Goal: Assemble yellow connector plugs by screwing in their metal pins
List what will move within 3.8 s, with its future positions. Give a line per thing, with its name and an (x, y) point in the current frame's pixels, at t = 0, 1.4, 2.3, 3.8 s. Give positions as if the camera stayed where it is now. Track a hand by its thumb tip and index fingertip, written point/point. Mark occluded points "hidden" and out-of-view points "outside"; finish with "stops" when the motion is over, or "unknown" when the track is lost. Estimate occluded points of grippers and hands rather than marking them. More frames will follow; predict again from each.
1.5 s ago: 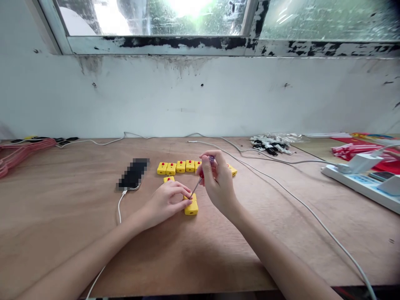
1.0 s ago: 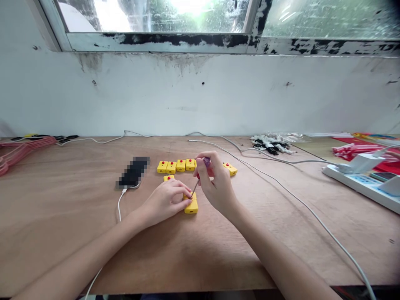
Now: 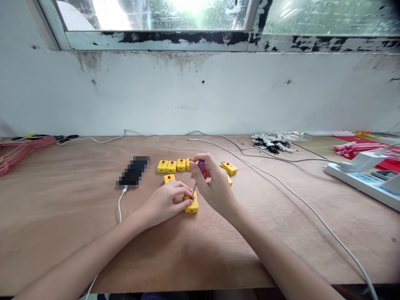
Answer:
left hand: (191, 200)/(193, 201) (195, 209)/(194, 201) stops
right hand: (190, 165)/(192, 166) (190, 165)/(180, 161) (191, 164)/(185, 159) (190, 165)/(185, 161)

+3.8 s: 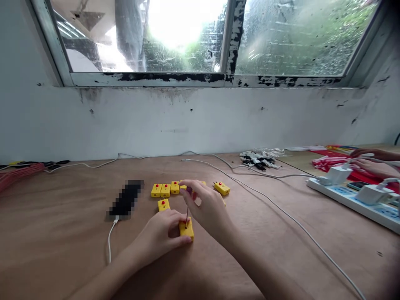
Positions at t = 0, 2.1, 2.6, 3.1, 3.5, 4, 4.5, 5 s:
screwdriver with purple and red handle: (189, 201) (205, 187) (205, 190) (205, 187) (223, 194) (238, 201) (225, 223) (212, 214)
yellow plug with red button: (186, 230) (172, 208) (172, 208) (172, 208) (172, 208) (172, 207) (171, 204) (174, 207)
yellow plug with red button: (224, 203) (224, 203) (224, 203) (224, 203) (224, 203) (219, 211) (198, 235) (198, 239)
yellow plug with red button: (222, 189) (222, 189) (222, 189) (222, 189) (219, 188) (213, 197) (207, 207) (199, 218)
left hand: (189, 238)/(188, 226) (191, 231)/(202, 214) unknown
right hand: (183, 189)/(178, 185) (206, 178)/(207, 170) (205, 179)/(205, 171) (205, 179)/(209, 168) (224, 175)/(221, 172) (218, 192)/(220, 192) (199, 206)/(205, 205) (183, 220)/(191, 216)

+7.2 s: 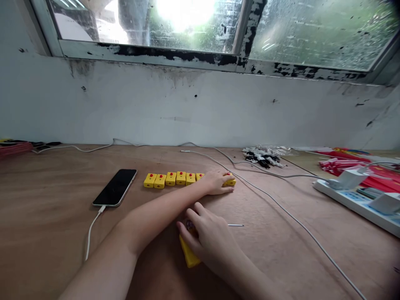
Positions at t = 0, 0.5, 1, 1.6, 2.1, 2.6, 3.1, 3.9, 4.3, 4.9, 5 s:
screwdriver with purple and red handle: (212, 225) (218, 221) (210, 205) (189, 198) (191, 202) (188, 205) (188, 204) (188, 204) (184, 200) stops
yellow plug with red button: (230, 180) (220, 185) stops
yellow plug with red button: (190, 252) (190, 238) (182, 221) stops
left hand: (233, 189)/(234, 178) (198, 182)/(199, 167) (168, 186)/(164, 169) (182, 241)/(183, 216) stops
right hand: (182, 222)/(186, 225) (186, 212)/(190, 218) (179, 190)/(186, 196) (191, 173)/(192, 188) (195, 172)/(195, 187) (191, 173)/(187, 192) (197, 172)/(191, 192) (192, 175)/(189, 193) (188, 174)/(184, 185) (185, 173)/(190, 186) (184, 174)/(188, 186)

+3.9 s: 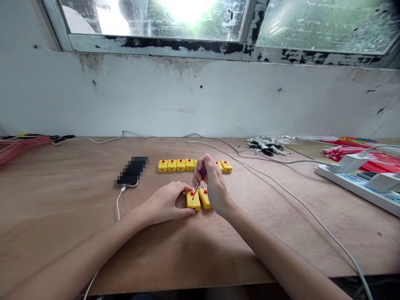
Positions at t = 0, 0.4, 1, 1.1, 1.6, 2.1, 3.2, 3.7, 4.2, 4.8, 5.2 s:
screwdriver with purple and red handle: (201, 178) (198, 175) (198, 174) (198, 173) (197, 177) (194, 174) (200, 173) stops
right hand: (205, 153)/(202, 170) (200, 152)/(197, 163) (199, 152)/(202, 164) (197, 153)/(200, 164) (197, 160)/(193, 168) (193, 160)/(191, 158) (197, 159)/(197, 156) (200, 158)/(199, 157) (198, 159)/(199, 154) (196, 161)/(197, 153) (198, 161)/(197, 151)

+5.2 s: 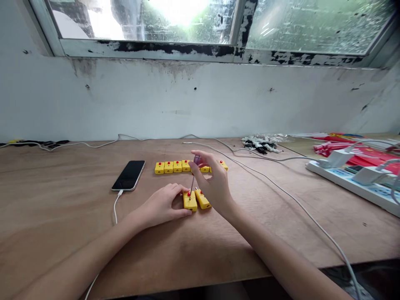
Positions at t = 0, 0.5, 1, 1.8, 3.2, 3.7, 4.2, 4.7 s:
screwdriver with purple and red handle: (194, 173) (196, 174) (195, 172) (194, 173) (207, 173) (207, 173) (207, 173) (200, 175)
yellow plug with red button: (190, 201) (190, 201) (189, 201) (189, 202) (183, 194) (183, 197) stops
yellow plug with red button: (202, 199) (202, 199) (202, 199) (202, 199) (202, 199) (202, 199) (204, 199) (193, 201)
left hand: (191, 212)/(191, 195) (191, 212)/(191, 195) (191, 208)/(192, 192) (192, 199)/(192, 200) (187, 202)/(187, 189) (190, 206)/(194, 189) (197, 216)/(202, 198) (193, 208)/(191, 202)
right hand: (193, 163)/(192, 153) (195, 163)/(192, 154) (195, 162)/(194, 152) (194, 163)/(193, 152) (206, 161)/(205, 154) (207, 161)/(205, 155) (206, 158)/(206, 156) (199, 160)/(201, 157)

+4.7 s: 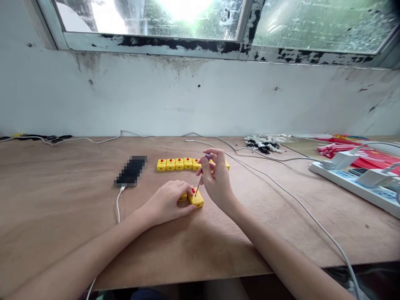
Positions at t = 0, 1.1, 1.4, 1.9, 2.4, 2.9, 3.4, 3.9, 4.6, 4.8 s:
screwdriver with purple and red handle: (202, 172) (199, 174) (198, 174) (194, 173) (196, 173) (200, 171) stops
right hand: (202, 157)/(204, 154) (196, 160)/(199, 159) (195, 157)/(199, 158) (192, 161)/(188, 157) (194, 160)/(190, 154) (201, 156)/(196, 150) (200, 156)/(199, 150) (197, 158)/(199, 152) (197, 158)/(198, 150) (200, 158)/(198, 148)

